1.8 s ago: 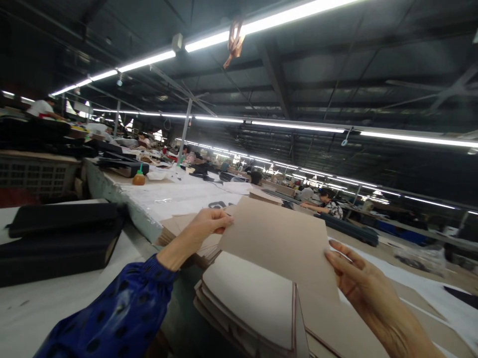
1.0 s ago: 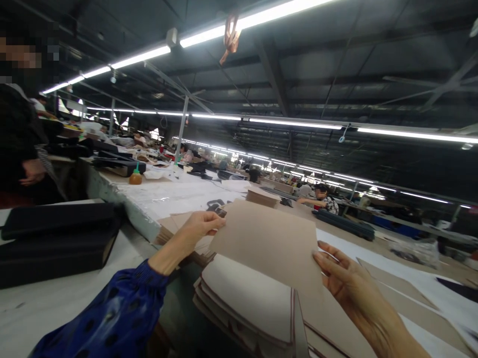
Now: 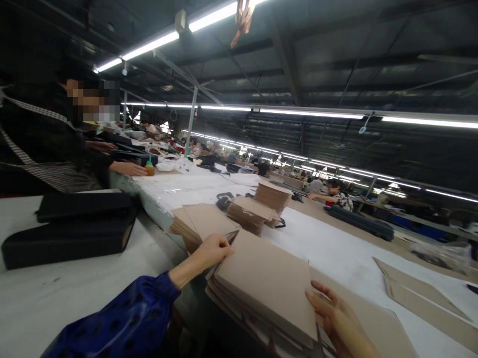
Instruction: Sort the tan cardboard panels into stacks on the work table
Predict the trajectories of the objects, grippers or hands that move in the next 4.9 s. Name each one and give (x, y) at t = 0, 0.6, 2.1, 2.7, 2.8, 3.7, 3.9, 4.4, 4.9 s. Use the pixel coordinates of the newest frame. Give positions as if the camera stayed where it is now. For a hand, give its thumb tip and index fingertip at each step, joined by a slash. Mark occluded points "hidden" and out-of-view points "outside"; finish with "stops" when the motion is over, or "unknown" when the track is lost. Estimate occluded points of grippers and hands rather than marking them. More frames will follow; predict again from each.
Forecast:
left hand: (236, 250)/(230, 253) (232, 253)/(228, 257) (229, 255)/(230, 252) (230, 255)/(228, 254) (230, 255)/(228, 255) (229, 255)/(228, 253) (230, 255)/(229, 253) (234, 253)/(239, 256) (256, 295)/(268, 286)

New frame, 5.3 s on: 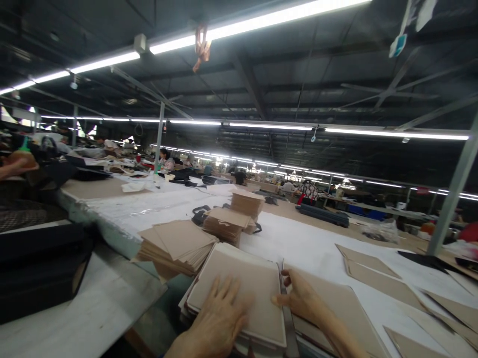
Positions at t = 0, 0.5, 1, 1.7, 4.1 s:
tan cardboard panel: (240, 293) (240, 290) (240, 291) (238, 290) (293, 304)
left hand: (243, 320)/(254, 298) (239, 324)/(254, 302) (241, 317)/(253, 301) (251, 339)/(255, 297) (263, 290)/(252, 274)
right hand: (277, 295)/(280, 275) (279, 257)/(281, 257) (284, 290)/(283, 295) (284, 296)/(277, 294) (358, 351)/(338, 321)

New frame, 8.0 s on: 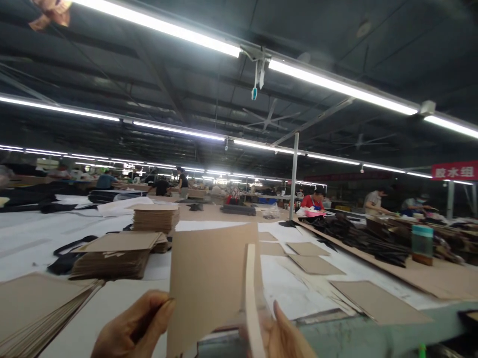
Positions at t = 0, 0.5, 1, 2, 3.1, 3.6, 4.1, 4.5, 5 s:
tan cardboard panel: hidden hidden (155, 260) (136, 311) (144, 317) (143, 322) (142, 328) (135, 334) (130, 336)
cream backing paper strip: (252, 298) (319, 274) hidden hidden hidden hidden hidden hidden hidden
right hand: (270, 301)/(250, 317) (326, 274)/(333, 288) (299, 262)/(301, 258) (176, 302)/(188, 291) (177, 308)/(188, 298) (175, 313)/(184, 306) (175, 319)/(182, 309) (173, 323)/(179, 309) (176, 324)/(180, 308)

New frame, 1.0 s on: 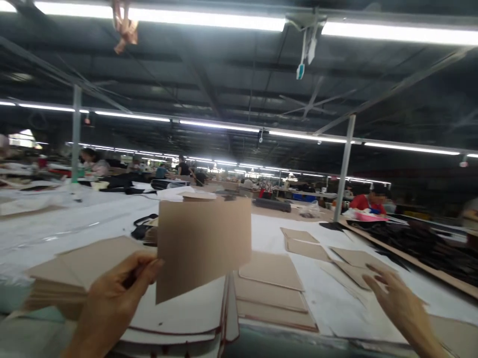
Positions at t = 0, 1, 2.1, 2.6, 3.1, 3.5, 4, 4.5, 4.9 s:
tan cardboard panel: (204, 244) (181, 283) (185, 290) (184, 294) (184, 299) (180, 303) (177, 302) (183, 303) (181, 301)
left hand: (163, 264)/(157, 267) (131, 286)/(128, 298) (143, 288)/(137, 296) (139, 293)/(131, 303) (137, 295)/(136, 300) (137, 296)/(132, 302) (136, 298)/(133, 303) (136, 300)/(139, 298) (137, 298)/(139, 296)
right hand: (357, 275)/(358, 270) (221, 285)/(230, 277) (221, 290)/(229, 283) (219, 294)/(226, 289) (219, 299)/(224, 291) (218, 302)/(222, 291) (220, 304)/(222, 291) (220, 304)/(221, 291) (225, 306)/(223, 291)

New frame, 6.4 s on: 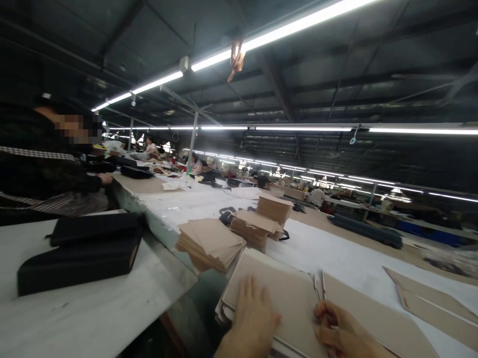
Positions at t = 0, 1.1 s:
left hand: (282, 314)/(267, 287) (288, 321)/(290, 304)
right hand: (321, 333)/(316, 320) (311, 270)/(311, 277)

